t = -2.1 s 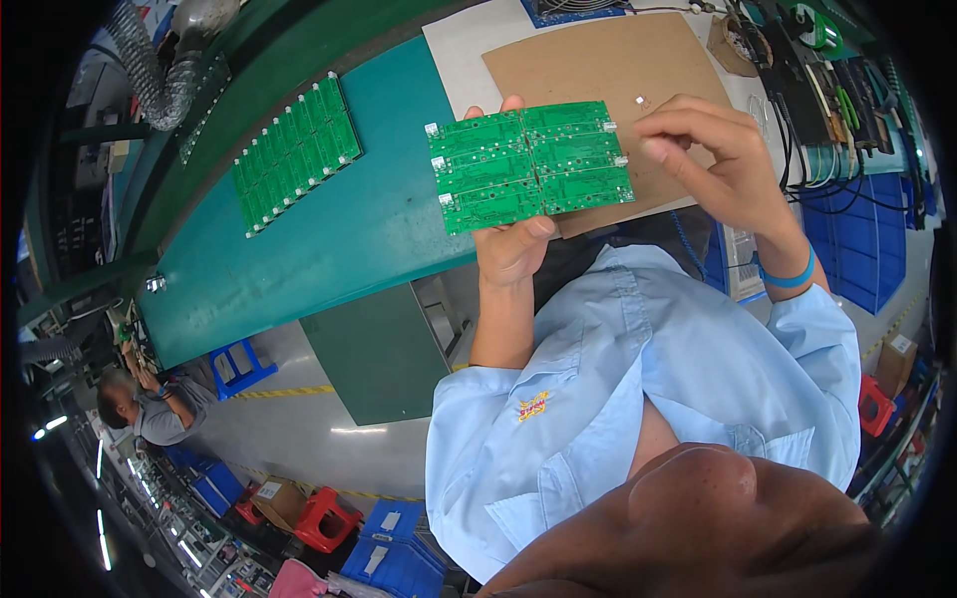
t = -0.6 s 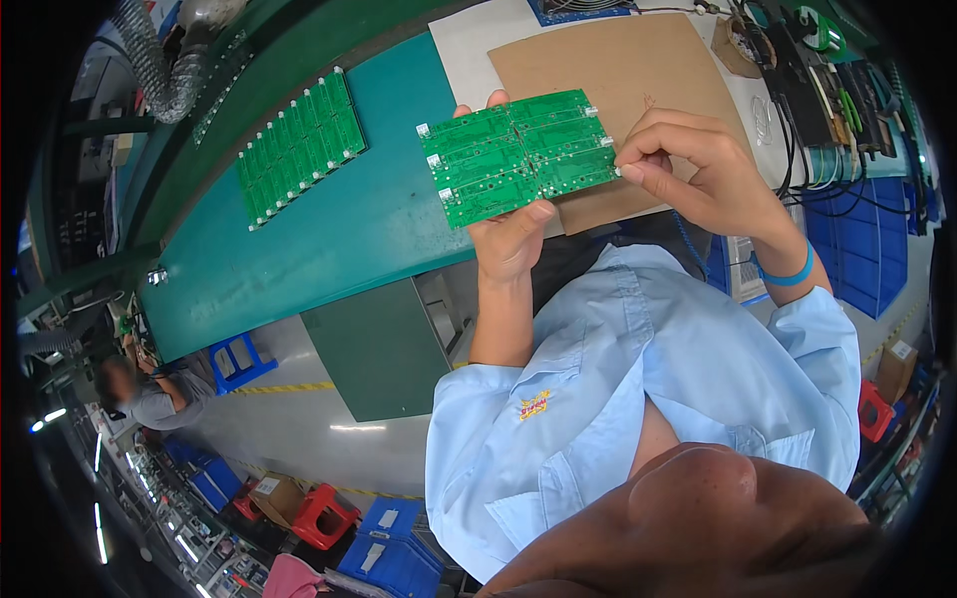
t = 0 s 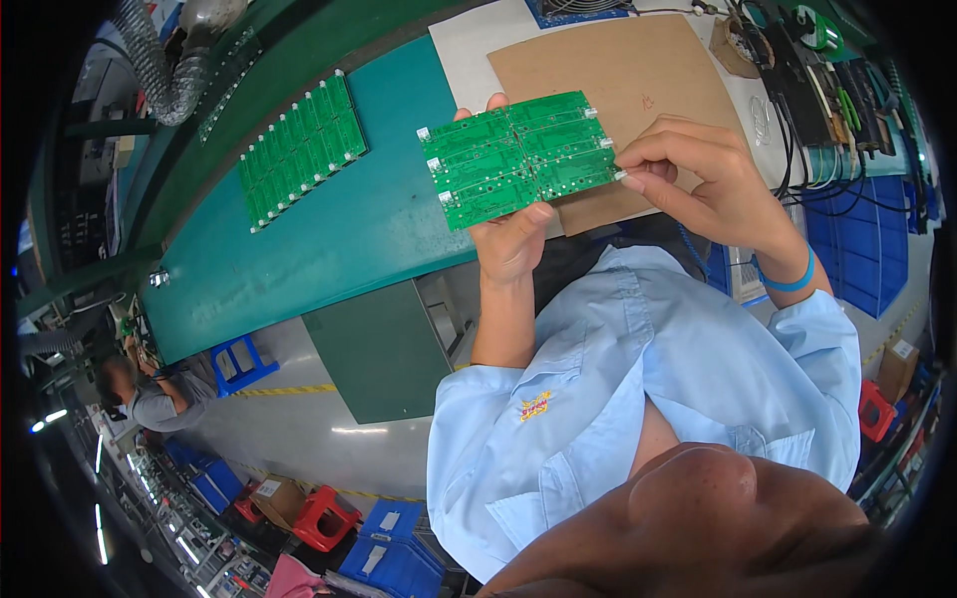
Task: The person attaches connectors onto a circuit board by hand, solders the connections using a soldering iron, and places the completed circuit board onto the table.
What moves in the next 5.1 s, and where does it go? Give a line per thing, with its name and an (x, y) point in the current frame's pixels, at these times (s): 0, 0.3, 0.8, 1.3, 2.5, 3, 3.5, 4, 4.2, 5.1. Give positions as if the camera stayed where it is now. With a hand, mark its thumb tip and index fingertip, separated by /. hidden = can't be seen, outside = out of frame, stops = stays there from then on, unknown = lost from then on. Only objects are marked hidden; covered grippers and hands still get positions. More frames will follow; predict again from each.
green circuit board panel: (520, 158) (501, 161) (437, 165) (408, 201) (356, 306) (439, 220) hidden hidden hidden (653, 85)
brown fiberboard sheet: (625, 114) (625, 114) (625, 114) (633, 158) (592, 170) (538, 163) (523, 195) (531, 181) (533, 184) (712, 145)
small white connector: (619, 175) (595, 187) (526, 174) (490, 222) (411, 324) (522, 244) hidden hidden hidden hidden
left hand: (553, 206)/(452, 114) (518, 212)/(438, 117) (441, 216)/(374, 136) (403, 273)/(354, 171) (351, 365)/(313, 273) (431, 278)/(402, 196) (532, 201)/(510, 145) (539, 192)/(518, 138) (540, 181)/(523, 132) (708, 150)/(629, 68)
right hand: (641, 183)/(637, 178) (662, 166)/(653, 142) (665, 201)/(660, 132) (652, 239)/(647, 178) (696, 186)/(680, 162) (681, 200)/(663, 172) (645, 226)/(616, 208) (652, 224)/(622, 205) (651, 226)/(622, 208) (637, 239)/(659, 200)

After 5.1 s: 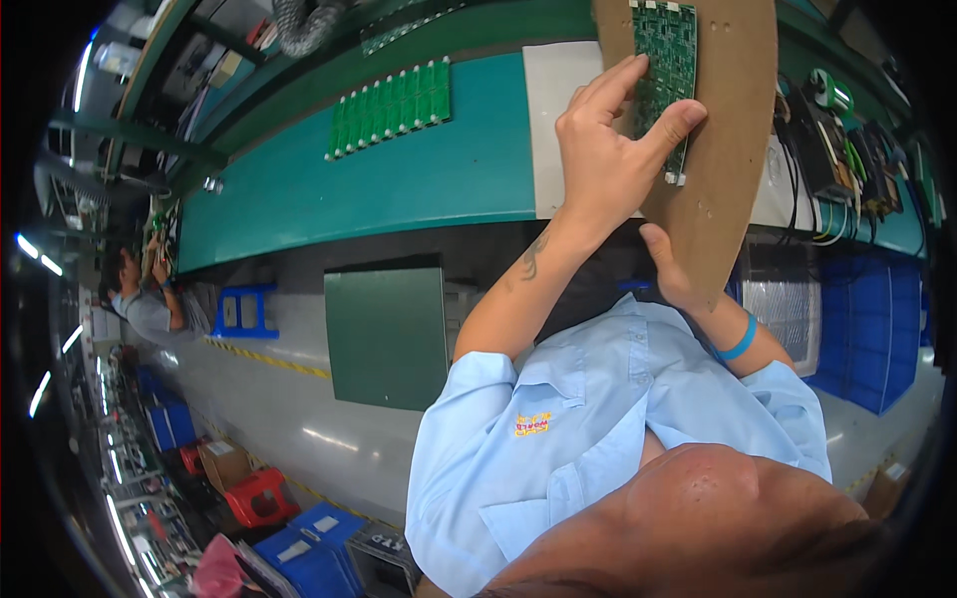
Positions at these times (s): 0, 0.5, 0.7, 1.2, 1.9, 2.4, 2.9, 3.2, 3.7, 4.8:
green circuit board panel: (664, 90) (705, 155) (698, 173) (687, 186) (669, 183) (658, 154) stops
brown fiberboard sheet: (703, 127) (696, 169) (686, 186) (666, 199) (651, 198) (649, 179) (646, 169) stops
left hand: (693, 118)/(646, 72) (734, 176)/(678, 146) (720, 191)/(671, 173) (702, 202)/(658, 176) (638, 287)/(627, 212) (626, 285)/(625, 210) (628, 270)/(620, 196) (632, 268)/(623, 194) (654, 217)/(662, 174) (669, 204)/(677, 183)
right hand: (649, 234)/(669, 194) (656, 266)/(688, 232) (659, 275)/(686, 244) (656, 281)/(666, 255) (669, 281)/(680, 250) (671, 270)/(667, 247) (677, 289)/(673, 287) (755, 167)/(747, 151) (803, 172)/(789, 154) (766, 260)/(782, 228)

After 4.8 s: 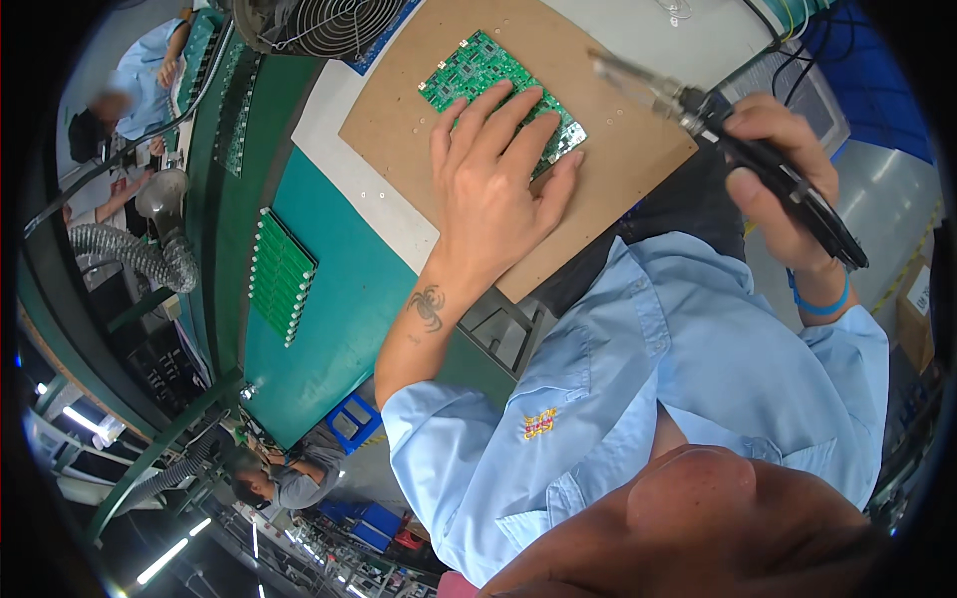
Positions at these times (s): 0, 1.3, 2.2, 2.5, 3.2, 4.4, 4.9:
black soldering iron: (748, 149) (718, 205) (723, 193) (723, 193) (736, 199) (698, 225) (695, 222)
left hand: (571, 156)/(561, 124) (568, 156)/(566, 142) unknown
right hand: (745, 174)/(748, 114) (707, 237)/(692, 183) (712, 226)/(695, 173) (712, 225)/(695, 172) (720, 236)/(709, 178) (687, 261)/(671, 201) (693, 254)/(664, 200)

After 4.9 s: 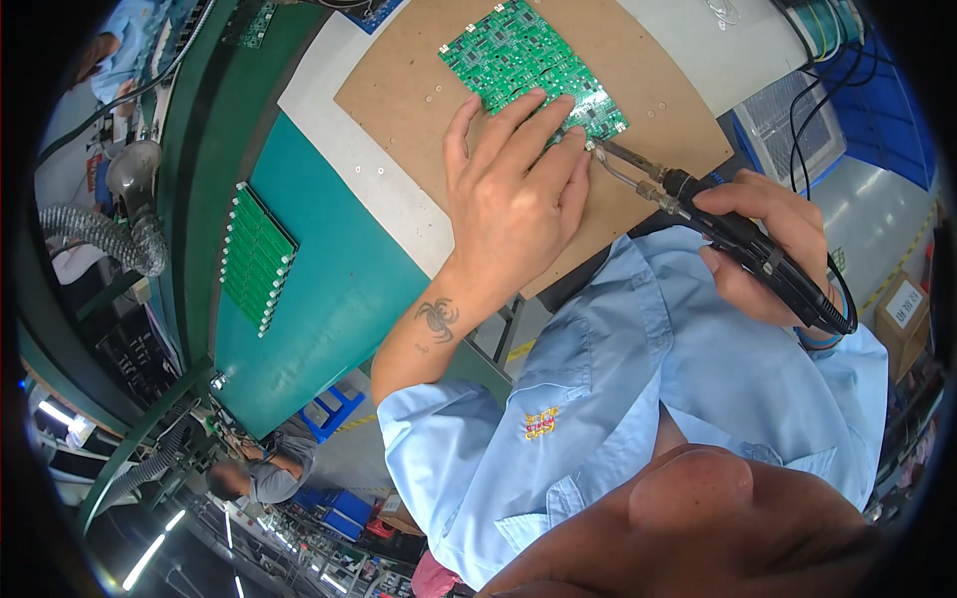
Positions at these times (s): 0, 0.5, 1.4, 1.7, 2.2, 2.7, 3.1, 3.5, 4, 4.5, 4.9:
black soldering iron: (725, 229) (728, 232) (791, 23) outside (767, 78) (727, 234) (703, 251) (696, 247) (694, 245) (702, 254) (749, 85)
left hand: (576, 157)/(578, 141) (574, 157)/(577, 143) (576, 158)/(579, 139) (575, 151)/(576, 139) (577, 139)/(577, 125) (558, 175)/(559, 132) (545, 172)/(552, 139) (544, 170)/(551, 141) (543, 170)/(552, 142) (544, 168)/(551, 143) (537, 174)/(544, 145)
right hand: (717, 261)/(700, 204) (714, 263)/(705, 204) outside outside (748, 78)/(732, 32) (710, 266)/(699, 208) (686, 274)/(667, 233) (681, 266)/(657, 229) (681, 265)/(655, 225) (689, 274)/(667, 229) (714, 93)/(702, 32)

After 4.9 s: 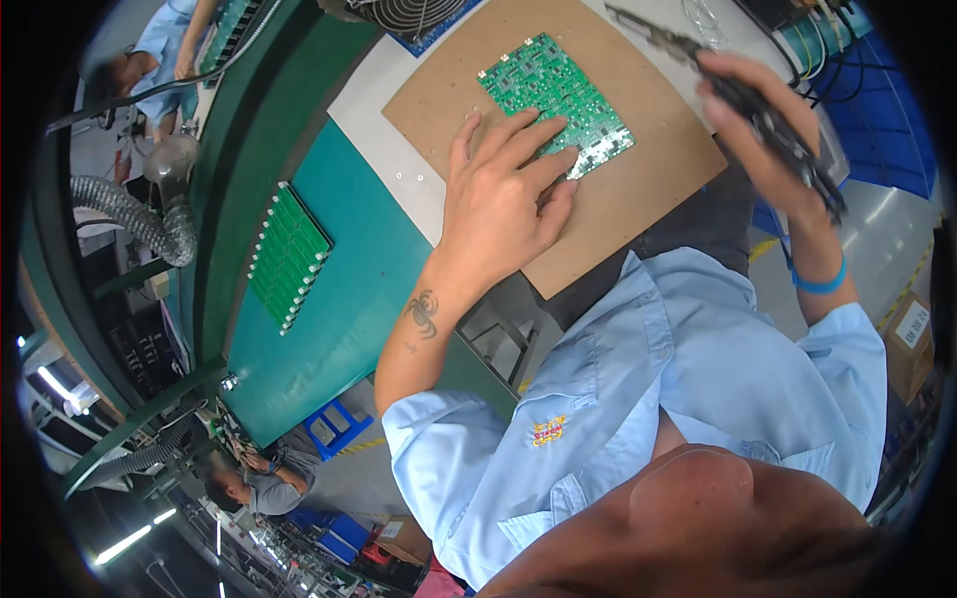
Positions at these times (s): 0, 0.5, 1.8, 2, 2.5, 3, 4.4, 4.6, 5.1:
green circuit board panel: (555, 106) (552, 107) (551, 193) (536, 200) (548, 199) (515, 234) (570, 162) (563, 148) (559, 131)
brown fiberboard sheet: (555, 127) (552, 122) (549, 214) (537, 217) (551, 218) (525, 240) (578, 165) (578, 156) (571, 138)
black soldering iron: (740, 102) (743, 113) (676, 121) (641, 103) (644, 97) (665, 62) (677, 82) (658, 60) (681, 58)
left hand: (561, 187)/(569, 162) (485, 129)/(471, 101) (456, 309)/(424, 299) (447, 310)/(432, 302) (466, 302)/(477, 297) (470, 353)/(474, 337) (653, 266)/(690, 251) (661, 229)/(704, 224) (686, 315)/(699, 287)
right hand: (711, 112)/(699, 59) (705, 128)/(698, 84) (700, 151)/(659, 139) (680, 128)/(632, 117) (689, 125)/(639, 112) (694, 99)/(652, 67) (674, 105)/(649, 68) (643, 80)/(620, 42) (650, 67)/(632, 32)

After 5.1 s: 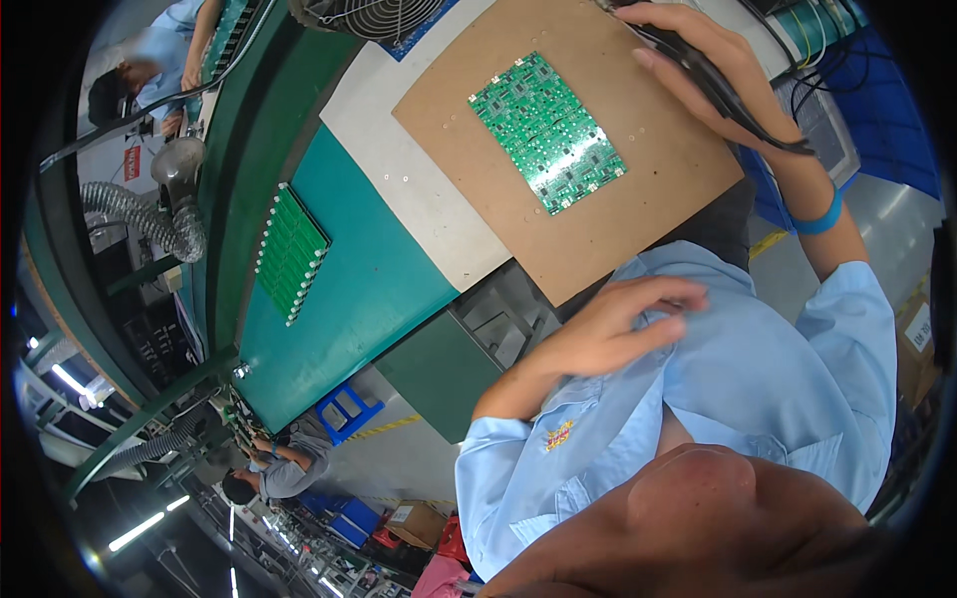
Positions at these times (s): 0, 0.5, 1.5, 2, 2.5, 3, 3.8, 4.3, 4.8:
green circuit board panel: (546, 132) (543, 130) (524, 109) stops
black soldering iron: (673, 49) (633, 143) (615, 107) (711, 124) (731, 170) (728, 196) (718, 215) (719, 216) (730, 220)
left hand: (677, 323)/(693, 292) (559, 222)/(562, 199) (542, 194)/(543, 175) (552, 178)/(550, 146) (567, 155)/(576, 136) (574, 156)/(582, 137) unknown
right hand: (640, 60)/(618, 24) (645, 183)/(607, 150) (627, 144)/(584, 113) (686, 145)/(665, 96) (720, 203)/(697, 156) (723, 227)/(699, 180) (709, 239)/(685, 194) (710, 239)/(686, 194) (718, 243)/(699, 196)

